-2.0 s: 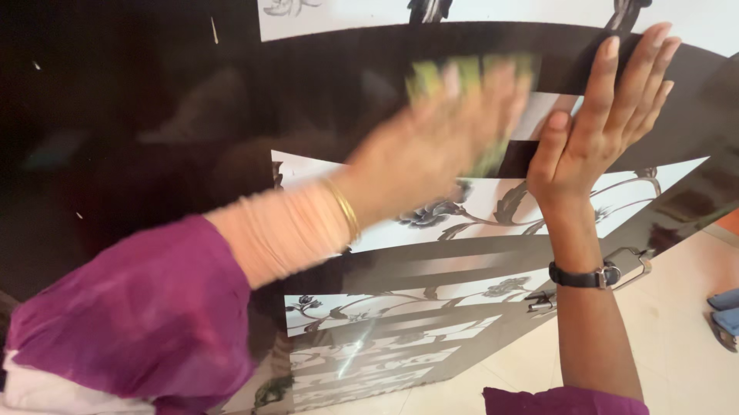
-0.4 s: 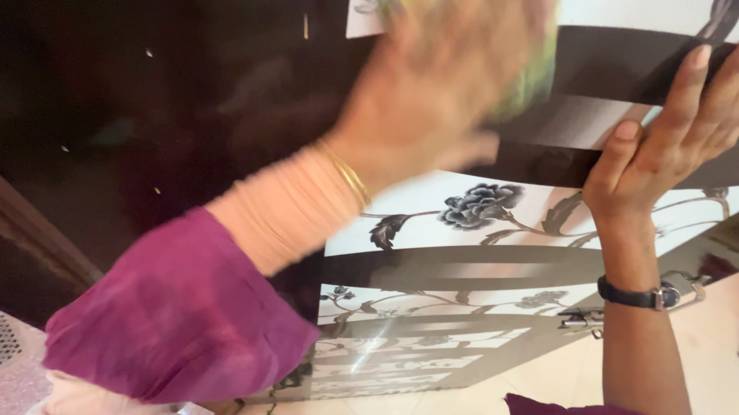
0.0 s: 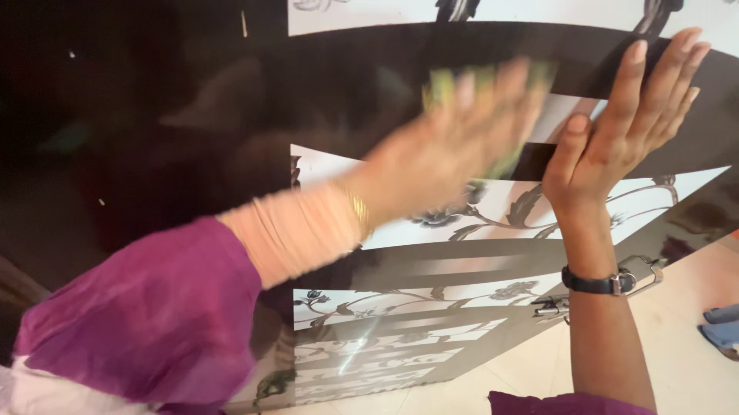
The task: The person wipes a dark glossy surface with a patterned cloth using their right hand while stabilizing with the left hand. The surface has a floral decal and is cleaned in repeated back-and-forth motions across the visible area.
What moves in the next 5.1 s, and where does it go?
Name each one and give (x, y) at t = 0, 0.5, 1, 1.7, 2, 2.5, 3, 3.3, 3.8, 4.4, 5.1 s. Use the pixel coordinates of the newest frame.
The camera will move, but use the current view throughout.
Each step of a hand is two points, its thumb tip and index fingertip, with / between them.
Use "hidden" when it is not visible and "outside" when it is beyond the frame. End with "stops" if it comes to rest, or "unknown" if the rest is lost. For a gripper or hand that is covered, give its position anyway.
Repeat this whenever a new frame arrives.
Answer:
yellow and dark blue patterned cloth: (487, 113) (463, 223) (415, 153) outside (405, 217) (475, 94) (443, 20) (352, 125) (348, 36) (451, 53) (327, 4)
left hand: (469, 169)/(519, 111) (445, 245)/(499, 225) unknown
right hand: (585, 116)/(640, 49) (596, 121)/(646, 54) (590, 125)/(641, 60) (582, 123)/(630, 62) (589, 125)/(639, 62) (604, 124)/(658, 58) (600, 123)/(652, 59) (592, 127)/(643, 64) (589, 117)/(644, 55) (590, 118)/(644, 56) (600, 118)/(656, 55)

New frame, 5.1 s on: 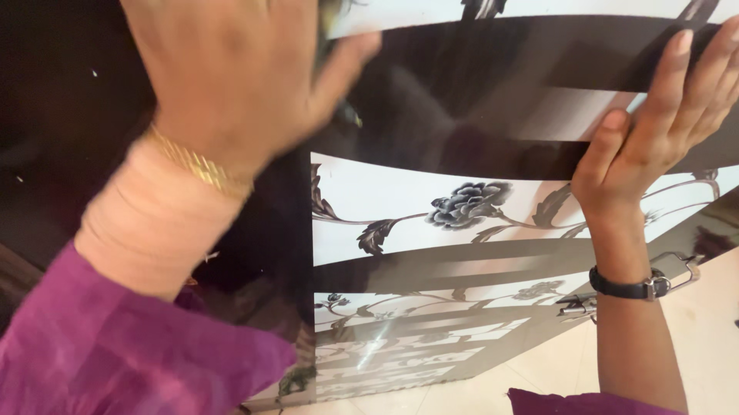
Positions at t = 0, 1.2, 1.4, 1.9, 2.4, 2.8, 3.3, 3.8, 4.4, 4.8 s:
yellow and dark blue patterned cloth: (327, 17) (524, 75) (508, 189) (253, 59) (295, 48) (366, 161) (407, 36) (392, 107) (387, 103) (331, 181)
left hand: (343, 91)/outside (506, 161)/(556, 71) (497, 205)/(553, 165) (314, 104)/outside (345, 131)/(300, 9) (389, 215)/(394, 147) (282, 109)/outside (268, 102)/outside (282, 95)/outside (277, 98)/outside
right hand: (622, 112)/(681, 41) (624, 119)/(685, 49) (627, 120)/(689, 50) (623, 122)/(684, 50) (616, 115)/(677, 45) (506, 186)/(539, 131) (379, 92)/outside (364, 160)/(349, 78) (356, 159)/(340, 102) (325, 226)/(291, 172)

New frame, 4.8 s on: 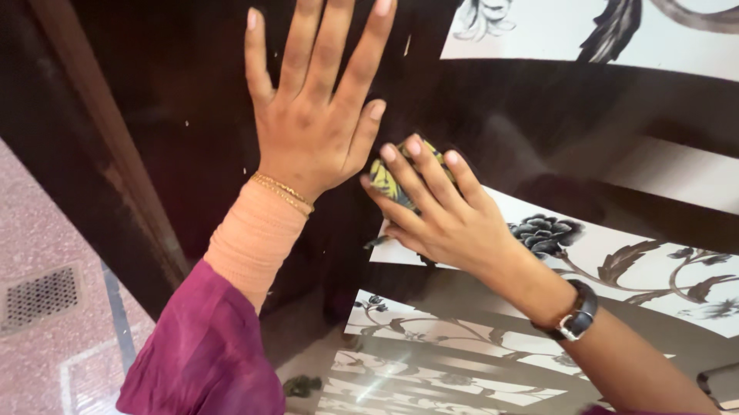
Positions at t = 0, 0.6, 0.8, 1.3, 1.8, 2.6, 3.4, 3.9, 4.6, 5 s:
yellow and dark blue patterned cloth: (404, 179) (400, 186) (509, 100) (464, 120) (404, 170) (431, 105) (445, 94) (456, 94) (514, 86) (578, 73)
left hand: (380, 95)/(379, 9) (377, 92)/(388, 13) (357, 88)/(390, 6) (356, 83)/(370, 3) (361, 91)/(365, 11) (343, 83)/(364, 10) (344, 79)/(363, 5) (349, 85)/(368, 9) (358, 87)/(367, 13) (360, 92)/(364, 18)
right hand: (386, 218)/(372, 161) (381, 225)/(366, 178) (466, 153)/(488, 89) (419, 160)/(450, 92) (387, 205)/(375, 155) (375, 141)/(408, 55) (407, 135)/(413, 77) (424, 133)/(431, 76) (455, 134)/(504, 65) (505, 110)/(568, 29)

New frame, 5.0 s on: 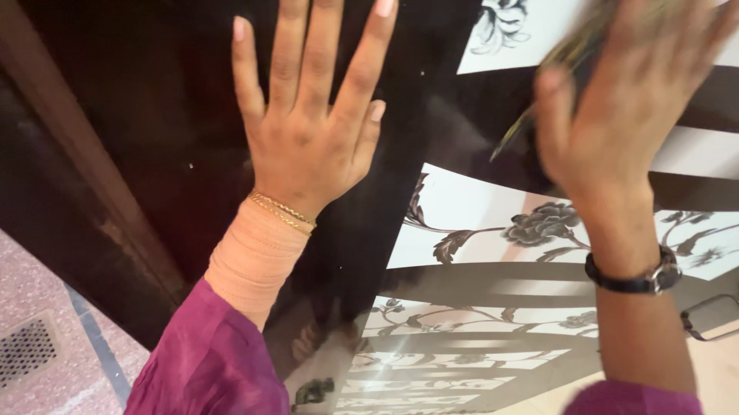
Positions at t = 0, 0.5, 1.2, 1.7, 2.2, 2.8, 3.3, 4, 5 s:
yellow and dark blue patterned cloth: (600, 46) (533, 131) (600, 82) (526, 169) (465, 231) (411, 176) (445, 132) (510, 59) (388, 68)
left hand: (376, 90)/(384, 6) (382, 88)/(395, 4) (385, 85)/outside (392, 88)/outside (397, 89)/outside (390, 87)/outside (390, 85)/outside (525, 193)/(537, 112) (445, 129)/(394, 36)
right hand: (524, 93)/(585, 1) (487, 162)/(511, 113) (539, 125)/(586, 44) (487, 201)/(494, 156) (466, 230)/(447, 217) (417, 192)/(404, 171) (431, 169)/(418, 130) (502, 124)/(541, 45) (643, 124)/(730, 44)

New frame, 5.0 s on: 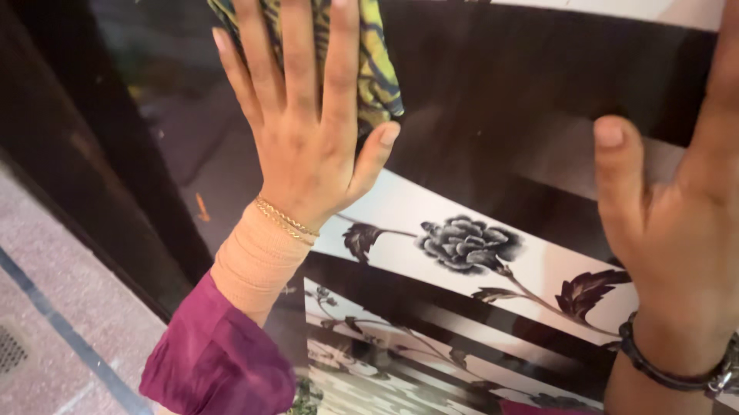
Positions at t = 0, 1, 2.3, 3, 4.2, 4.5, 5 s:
yellow and dark blue patterned cloth: (323, 52) (316, 39) outside hidden hidden (390, 224) (363, 47)
left hand: (388, 124)/(330, 21) (392, 135)/outside (400, 94)/outside (382, 54)/outside (401, 69)/(375, 21) (394, 268)/(444, 227) (404, 144)/(394, 37)
right hand: (620, 158)/(728, 68) (648, 140)/outside (615, 109)/outside (618, 95)/outside (612, 84)/outside (619, 77)/outside (618, 86)/outside

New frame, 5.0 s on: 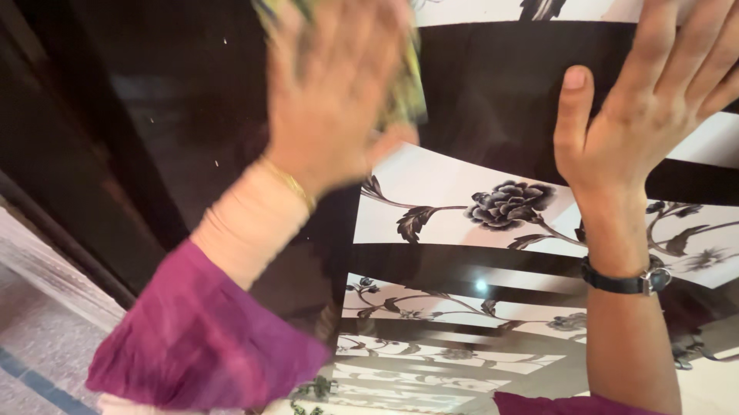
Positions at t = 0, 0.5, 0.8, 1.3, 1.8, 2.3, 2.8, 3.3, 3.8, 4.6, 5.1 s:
yellow and dark blue patterned cloth: (358, 52) (344, 101) (403, 66) (464, 39) (505, 17) (420, 93) (366, 175) (357, 183) (386, 134) (359, 205) (362, 210)
left hand: (403, 136)/(387, 41) (365, 168)/(386, 92) (381, 124)/(399, 33) (314, 31)/outside (293, 38)/outside (302, 33)/outside (304, 37)/outside (298, 45)/outside (297, 44)/outside (304, 41)/outside (299, 42)/outside
right hand: (576, 67)/outside (577, 93)/(644, 26) (349, 166)/(364, 79) (465, 54)/(475, 6) (465, 55)/outside (395, 141)/(378, 97) (345, 189)/(338, 159) (331, 210)/(310, 167) (342, 175)/(335, 123) (343, 222)/(325, 189) (346, 234)/(323, 202)

